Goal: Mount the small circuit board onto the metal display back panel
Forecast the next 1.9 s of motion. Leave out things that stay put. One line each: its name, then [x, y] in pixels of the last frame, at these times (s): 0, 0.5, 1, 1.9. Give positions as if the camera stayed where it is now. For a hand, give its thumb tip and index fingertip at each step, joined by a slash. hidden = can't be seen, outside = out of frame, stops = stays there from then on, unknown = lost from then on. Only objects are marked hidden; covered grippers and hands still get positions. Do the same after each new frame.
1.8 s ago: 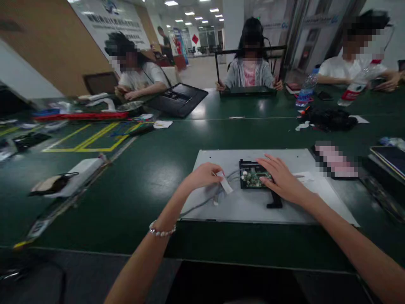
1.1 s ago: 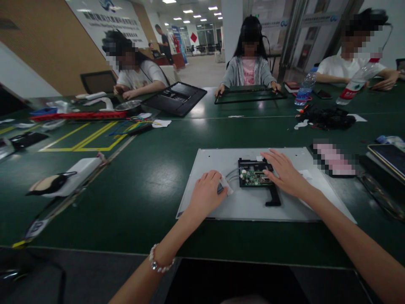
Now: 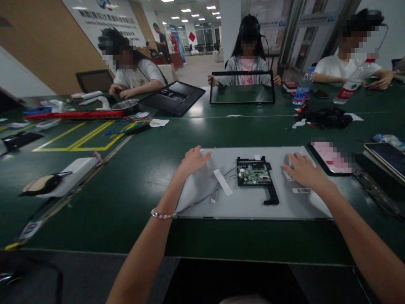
metal display back panel: [258, 183] [254, 181] [245, 179] [203, 177]
left hand: [209, 154]/[204, 148] [210, 160]/[206, 154] [202, 152]/[197, 145] [257, 196]/[256, 177]
right hand: [285, 164]/[287, 156] [282, 164]/[285, 155] [273, 168]/[275, 159] [255, 184]/[254, 158]

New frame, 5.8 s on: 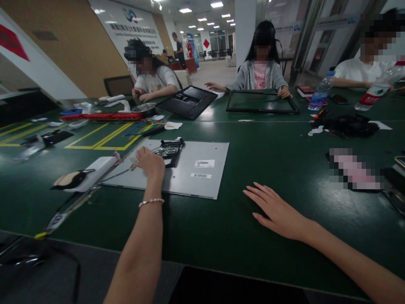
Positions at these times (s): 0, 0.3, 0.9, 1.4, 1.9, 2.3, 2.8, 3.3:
long white tape strip: hidden hidden hidden hidden [185, 127] [191, 132] stops

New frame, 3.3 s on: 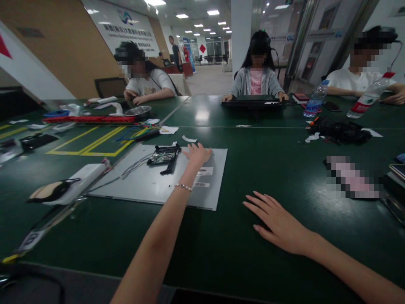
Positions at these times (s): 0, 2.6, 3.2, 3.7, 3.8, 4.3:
metal display back panel: [165, 176] [219, 195] [244, 201] [247, 202] [249, 201] [260, 201]
left hand: [210, 149]/[199, 143] [175, 165]/[169, 169] [189, 170]/[182, 176] [187, 174]/[182, 180] [187, 176]/[182, 181] [192, 179]/[189, 184]

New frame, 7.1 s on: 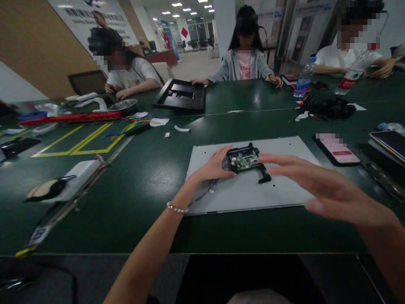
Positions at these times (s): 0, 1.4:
right hand: [305, 212]/[276, 176] [262, 171]/[256, 147]

